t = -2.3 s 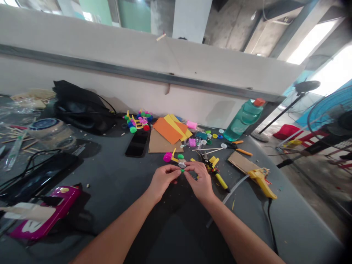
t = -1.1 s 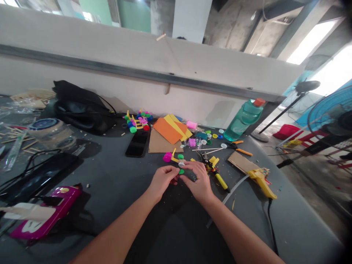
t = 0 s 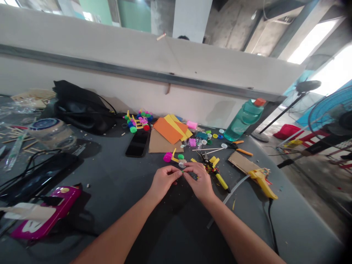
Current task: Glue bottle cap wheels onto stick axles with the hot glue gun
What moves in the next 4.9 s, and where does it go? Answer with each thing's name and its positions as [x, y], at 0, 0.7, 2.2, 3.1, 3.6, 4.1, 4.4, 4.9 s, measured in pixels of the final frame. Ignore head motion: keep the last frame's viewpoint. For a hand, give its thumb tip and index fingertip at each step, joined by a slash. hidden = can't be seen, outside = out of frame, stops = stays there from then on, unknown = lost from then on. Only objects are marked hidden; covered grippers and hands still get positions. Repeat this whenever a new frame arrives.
right hand: [185, 172]/[184, 173] [186, 171]/[185, 174] [184, 174]/[183, 171] [185, 173]/[181, 166] [182, 174]/[180, 170] [182, 174]/[181, 171] [182, 175]/[180, 171] [183, 174]/[182, 169]

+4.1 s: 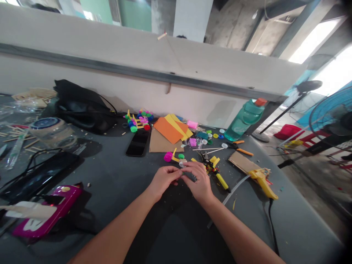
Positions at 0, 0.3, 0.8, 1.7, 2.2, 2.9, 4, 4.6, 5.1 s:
green bottle cap: [183, 173] [183, 173] [183, 171] [183, 172] [189, 166] [193, 148] [187, 159] [188, 158] [185, 162]
left hand: [183, 172]/[183, 175] [184, 172]/[183, 176] [183, 170]/[182, 175] [182, 169]/[183, 175] [181, 170]/[183, 175] [173, 161]/[169, 148] [174, 161]/[173, 151] [173, 161]/[170, 147] [182, 165]/[183, 164]
right hand: [183, 174]/[181, 171] [182, 174]/[181, 171] [183, 174]/[182, 168] [184, 174]/[182, 170] [191, 168]/[190, 164] [194, 149]/[193, 148] [189, 161]/[188, 158] [191, 158]/[191, 158] [188, 163]/[185, 167]

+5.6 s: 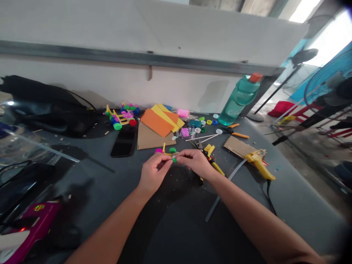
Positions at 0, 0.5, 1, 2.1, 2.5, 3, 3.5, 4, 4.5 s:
green bottle cap: [174, 160] [182, 150] [182, 153] [181, 149] [174, 155] [177, 162] stops
left hand: [171, 161]/[172, 160] [170, 160]/[171, 154] [170, 161]/[172, 154] [168, 161]/[172, 154] [173, 162]/[174, 165] stops
right hand: [177, 159]/[176, 161] [185, 152]/[184, 152] [182, 154]/[182, 153] [184, 150]/[184, 150] [179, 158]/[179, 155] [177, 164]/[179, 162] [179, 161]/[179, 164] stops

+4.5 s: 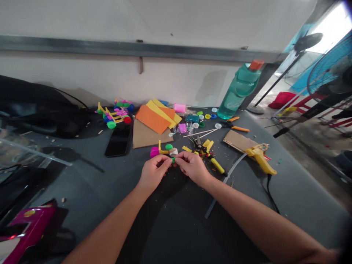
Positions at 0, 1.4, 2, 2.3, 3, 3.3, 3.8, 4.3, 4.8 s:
right hand: [175, 159]/[174, 162] [174, 161]/[174, 158] [175, 161]/[175, 159] [175, 161]/[174, 160] [178, 160]/[171, 158] [177, 160]/[171, 156] [176, 160]/[175, 157] [174, 161]/[174, 159] [175, 161]/[175, 161]

